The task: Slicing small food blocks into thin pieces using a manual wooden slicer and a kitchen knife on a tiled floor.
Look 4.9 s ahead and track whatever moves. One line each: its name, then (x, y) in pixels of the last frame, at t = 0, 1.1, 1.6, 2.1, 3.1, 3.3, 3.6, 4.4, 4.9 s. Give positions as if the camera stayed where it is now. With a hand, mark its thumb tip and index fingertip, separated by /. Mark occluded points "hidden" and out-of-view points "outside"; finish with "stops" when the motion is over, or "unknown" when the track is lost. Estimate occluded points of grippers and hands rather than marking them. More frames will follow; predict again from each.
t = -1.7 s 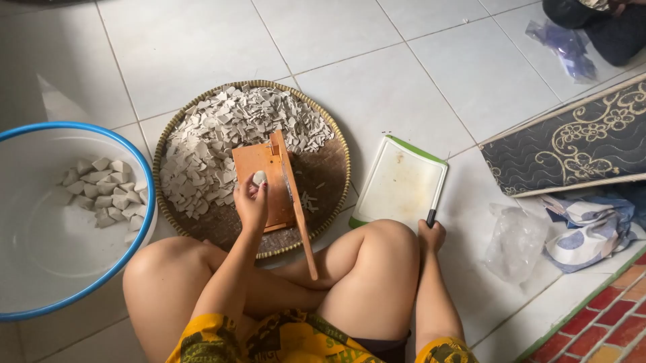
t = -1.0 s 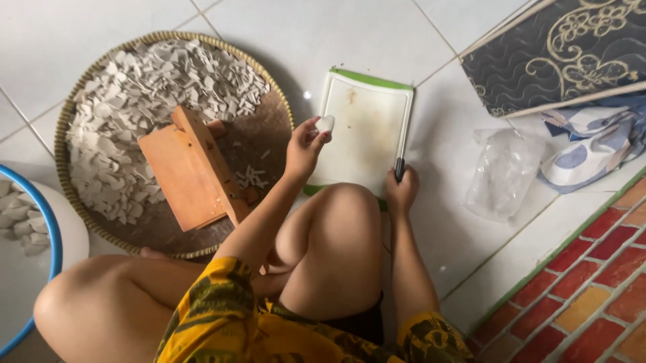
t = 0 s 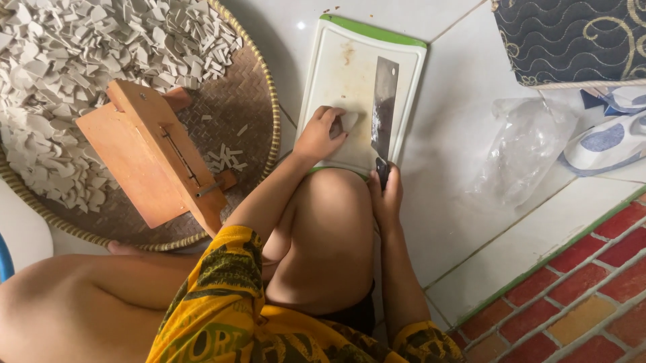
cleaver knife with black handle: (384, 119) (355, 115) (353, 116) (357, 115) (358, 122) (358, 121) (355, 125) (362, 116) (387, 101)
left hand: (344, 134)/(341, 112) (347, 138)/(340, 118) (348, 138)/(339, 119) (350, 137)/(341, 119) (323, 103)/(356, 84) (325, 102)/(356, 84) (318, 107)/(349, 85) (325, 116)/(357, 82) (191, 204)/(192, 188)
right hand: (372, 171)/(382, 163) (361, 164)/(372, 155) (361, 165)/(372, 157) (362, 162)/(372, 156) (361, 161)/(368, 160) (362, 161)/(367, 161) (360, 160)/(366, 161) (367, 165)/(374, 154) (381, 150)/(397, 143)

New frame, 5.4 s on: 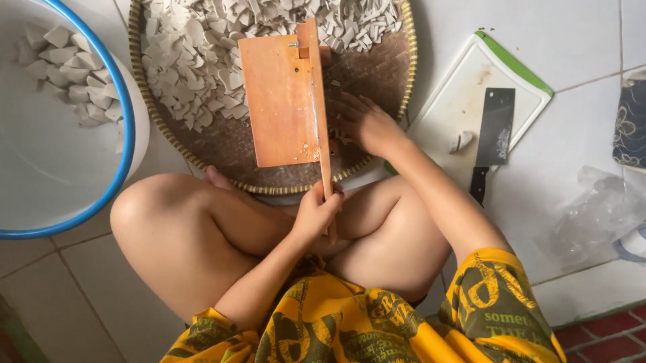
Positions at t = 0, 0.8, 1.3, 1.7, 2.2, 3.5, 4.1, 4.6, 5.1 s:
orange wooden slicer with lever: (291, 103) (276, 100) (272, 99) (278, 102) (281, 101) (286, 97) stops
left hand: (342, 196)/(341, 190) (311, 202)/(312, 201) (307, 203)/(307, 201) (318, 203)/(318, 201) (322, 200)/(321, 200) (164, 270)/(131, 271) (185, 259)/(161, 248) stops
right hand: (340, 127)/(329, 120) (344, 122)/(334, 113) (327, 112)/(317, 95) (324, 96)/(328, 88) (313, 87)/(315, 78) (366, 39)/(360, 39) (355, 60)/(372, 26) (379, 88)/(369, 82) (363, 86)/(362, 68)

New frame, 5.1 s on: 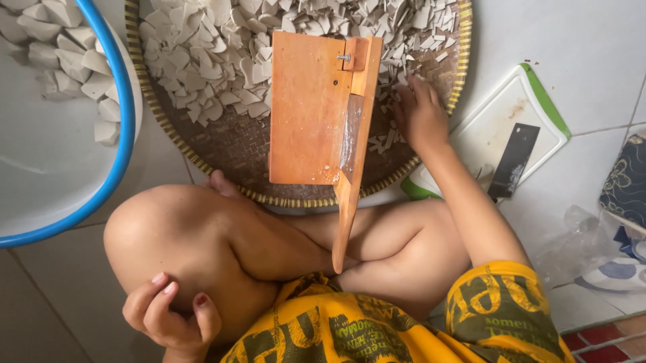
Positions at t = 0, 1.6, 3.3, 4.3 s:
left hand: (193, 296)/(172, 287) (193, 292)/(185, 281) (193, 287)/(196, 277) (187, 294)/(194, 284)
right hand: (398, 104)/(401, 85) (414, 66)/(409, 52) unknown

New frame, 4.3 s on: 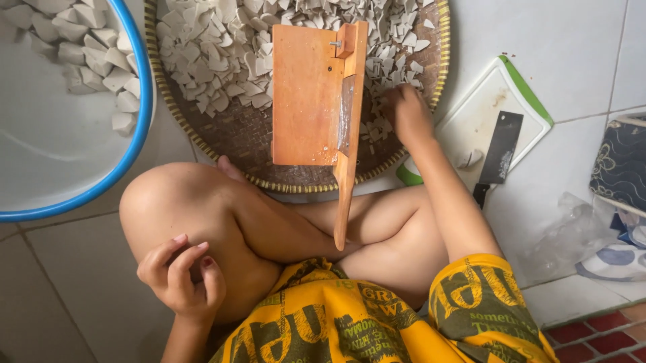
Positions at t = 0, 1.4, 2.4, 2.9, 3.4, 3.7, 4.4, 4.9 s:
left hand: (197, 256)/(203, 246) (191, 252)/(207, 244) (191, 253)/(206, 244) (190, 248)/(204, 240) (195, 243)/(210, 238) (197, 243)/(209, 238) (192, 253)/(206, 246) (193, 253)/(203, 245)
right hand: (391, 96)/(385, 96) (419, 79)/(421, 80) (392, 79)/(389, 90) unknown

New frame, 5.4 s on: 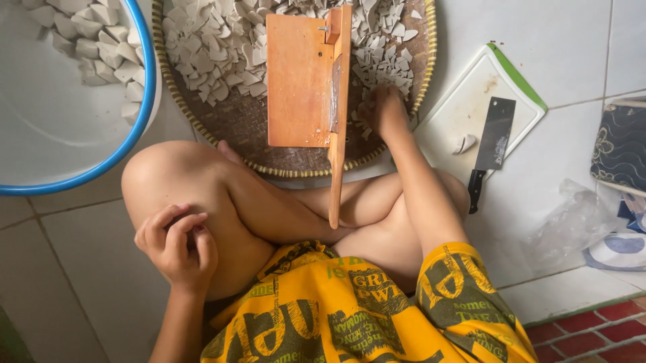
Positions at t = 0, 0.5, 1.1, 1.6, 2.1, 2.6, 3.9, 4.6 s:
handful of thin pale slices: hidden hidden hidden hidden (427, 81) hidden (426, 95) (409, 96)
right hand: (375, 112)/(375, 106) (384, 91)/(384, 91) (379, 103)/(381, 101) (372, 105)/(382, 99) (430, 77)/(428, 73) (393, 78)/(393, 82) (423, 78)/(416, 86) (413, 87)/(414, 90)

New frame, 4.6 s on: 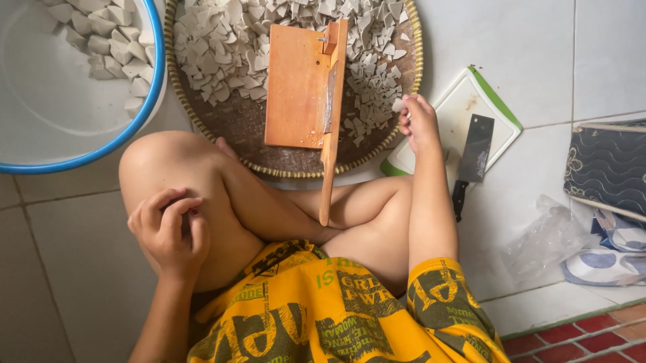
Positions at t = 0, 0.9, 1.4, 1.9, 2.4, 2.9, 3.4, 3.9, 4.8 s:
handful of thin pale slices: (400, 106) hidden hidden outside hidden hidden hidden hidden hidden
right hand: (403, 97)/(404, 100) (350, 120)/(358, 116) (378, 107)/(382, 110) outside (407, 48)/(401, 49) (373, 69)/(371, 60) (388, 76)/(387, 66) (397, 86)/(397, 81) (390, 94)/(393, 103)

